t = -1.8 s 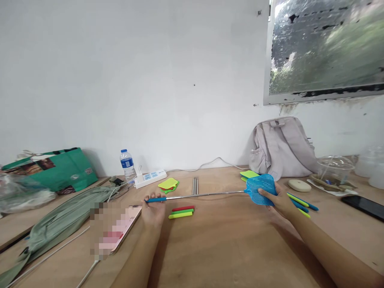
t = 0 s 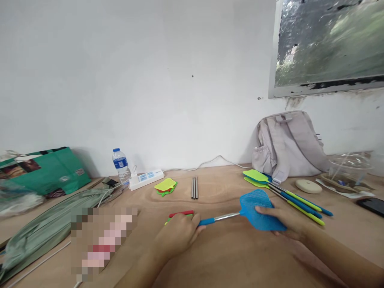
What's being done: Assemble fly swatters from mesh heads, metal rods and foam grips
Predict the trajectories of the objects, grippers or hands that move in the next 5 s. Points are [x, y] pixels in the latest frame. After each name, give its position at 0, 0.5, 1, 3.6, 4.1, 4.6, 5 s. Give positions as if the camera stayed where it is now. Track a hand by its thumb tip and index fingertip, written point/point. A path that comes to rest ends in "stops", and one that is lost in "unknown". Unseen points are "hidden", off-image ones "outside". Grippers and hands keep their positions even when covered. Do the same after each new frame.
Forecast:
blue fly swatter: [235, 214] [211, 181] [235, 179] [269, 187] stops
left hand: [208, 226]/[198, 231] [207, 213]/[209, 223] [204, 218]/[205, 225] [152, 196]/[153, 196] [160, 199]/[164, 203] [171, 204]/[173, 208] [178, 210]/[182, 211]
right hand: [254, 205]/[253, 207] [220, 217]/[213, 209] [229, 206]/[227, 216] [282, 196]/[277, 191] [255, 215]/[246, 209] [203, 205]/[197, 197] [202, 204]/[197, 202]

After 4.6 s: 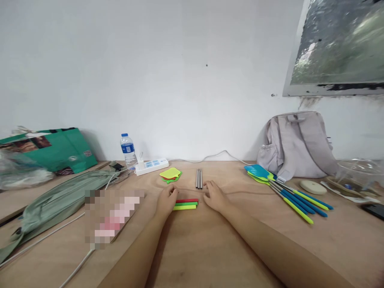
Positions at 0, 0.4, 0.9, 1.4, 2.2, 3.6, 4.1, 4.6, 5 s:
telescopic metal rod: [202, 178] [202, 179] [212, 184] [222, 197] [230, 196] [223, 198] [235, 214] [246, 217] [243, 198]
yellow-green foam grip: [184, 208] [184, 208] [186, 208] [187, 212] [201, 203] [206, 207] [217, 217] [227, 220] [240, 214]
left hand: [177, 190]/[179, 194] [184, 196]/[188, 197] [191, 211]/[195, 210] [194, 213]/[195, 213] [204, 206]/[204, 203] [209, 207]/[211, 204] [222, 220]/[219, 220] [227, 224]/[226, 224] [173, 185]/[176, 177]
right hand: [207, 195]/[202, 187] [206, 194]/[202, 192] [211, 186]/[213, 186] [208, 203]/[211, 201] [224, 192]/[220, 197] [226, 190]/[230, 199] [235, 206]/[236, 214] [225, 209]/[227, 218] [232, 196]/[238, 207]

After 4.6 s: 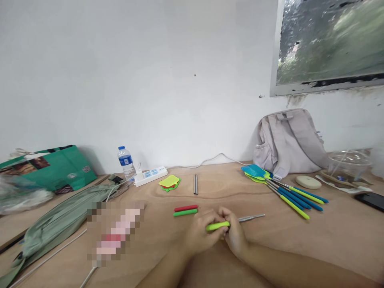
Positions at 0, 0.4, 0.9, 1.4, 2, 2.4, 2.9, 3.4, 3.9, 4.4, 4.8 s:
telescopic metal rod: [242, 219] [240, 200] [237, 198] [235, 201] [231, 210] [231, 209] [232, 209] [234, 214] [237, 211] [237, 202] [232, 185]
yellow-green foam grip: [218, 226] [231, 220] [251, 222] [252, 227] [259, 220] [264, 216] [271, 210] [275, 214] [273, 212] [276, 199] [298, 184]
yellow-green mesh swatter head: [169, 181] [169, 181] [172, 183] [176, 182] [195, 207] [198, 210] [200, 215] [205, 219] [195, 202] [195, 201] [174, 179]
left hand: [225, 229]/[224, 229] [172, 194]/[174, 186] [167, 191]/[171, 182] [171, 179]/[174, 179] [201, 186]/[197, 193] [206, 191]/[201, 198] [210, 193]/[204, 201] [214, 196]/[210, 204] [228, 206]/[222, 206] [226, 204]/[221, 208] [202, 186]/[198, 192]
right hand: [223, 214]/[225, 222] [229, 199]/[236, 210] [231, 197]/[237, 205] [230, 194]/[231, 204] [238, 216]/[226, 207] [238, 215]/[226, 206] [237, 214]/[229, 208] [237, 218]/[230, 216] [235, 214]/[229, 212] [243, 203]/[243, 204] [266, 182]/[269, 188]

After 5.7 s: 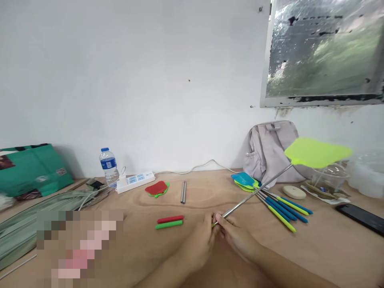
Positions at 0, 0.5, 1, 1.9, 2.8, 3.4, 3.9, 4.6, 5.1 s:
telescopic metal rod: [255, 192] [238, 211] [242, 199] [245, 196] [253, 205] [197, 197] [185, 179] [193, 197] [194, 198]
yellow-green foam grip: [213, 226] hidden hidden [152, 206] [154, 212] [96, 204] [80, 213] [101, 210] [98, 211]
yellow-green mesh swatter head: [317, 153] [310, 196] [338, 183] [363, 186] [320, 192] [301, 194] [302, 195] [298, 215] [300, 215]
left hand: [218, 229]/[222, 226] [191, 226]/[195, 225] [161, 211]/[170, 210] [157, 208]/[155, 205] [154, 214]/[150, 215] [107, 199]/[104, 202] [90, 202]/[92, 215] [111, 204]/[109, 211] [107, 205]/[104, 210]
right hand: [218, 214]/[216, 223] [261, 189]/[263, 210] [288, 177]/[290, 196] [312, 179]/[314, 192] [251, 188]/[261, 206] [257, 186]/[258, 190] [273, 186]/[281, 201] [283, 180]/[291, 192] [308, 210]/[325, 212]

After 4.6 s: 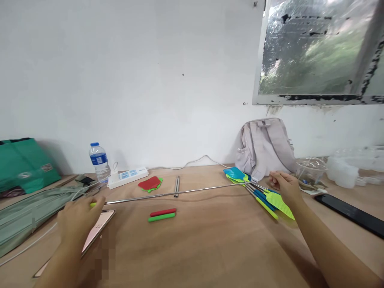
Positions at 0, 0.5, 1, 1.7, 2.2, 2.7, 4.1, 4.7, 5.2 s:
telescopic metal rod: [186, 191] [186, 192] [182, 188] [172, 198] [174, 182] [165, 184] [165, 177] [165, 181] [167, 179]
yellow-green foam grip: [91, 206] [88, 207] [80, 210] [86, 190] [91, 173] [98, 172] [108, 179] [106, 183] [111, 180]
yellow-green mesh swatter head: [281, 204] [283, 205] [283, 201] [256, 191] [245, 190] [234, 193] [242, 163] [243, 169] [242, 166]
left hand: [102, 199]/[100, 207] [97, 201]/[95, 206] [90, 204]/[88, 211] [78, 207]/[74, 213] [146, 173]/[143, 179] [209, 194]/[214, 191] [203, 170]/[200, 179] [210, 176]/[209, 180] [210, 176]/[209, 179]
right hand: [269, 173]/[276, 184] [290, 200]/[305, 202] [291, 198]/[298, 197] [259, 180]/[250, 178] [252, 184]/[249, 184] [241, 189]/[234, 187] [249, 155]/[248, 157] [243, 172]/[238, 168] [238, 168]/[238, 169]

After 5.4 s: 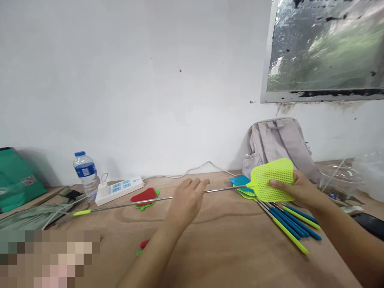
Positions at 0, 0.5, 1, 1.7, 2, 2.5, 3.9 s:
telescopic metal rod: [168, 198] [202, 182] [198, 182] [188, 183] [189, 184] [189, 185] [181, 183]
yellow-green foam grip: [82, 213] [86, 189] [99, 189] [95, 187] [108, 189] [106, 191] [107, 182]
yellow-green mesh swatter head: [272, 181] [320, 176] [293, 174] [278, 178] [268, 179] [269, 179] [272, 184]
left hand: [201, 193]/[207, 184] [161, 186]/[149, 191] [176, 190]/[168, 190] [180, 195]/[172, 184] [190, 201]/[183, 181] [202, 200]/[188, 172] [190, 187]/[189, 174]
right hand: [269, 183]/[268, 185] [311, 174]/[312, 174] [287, 177]/[288, 176] [272, 177]/[271, 177] [262, 180]/[261, 181] [262, 180]/[261, 178] [262, 185]/[262, 182]

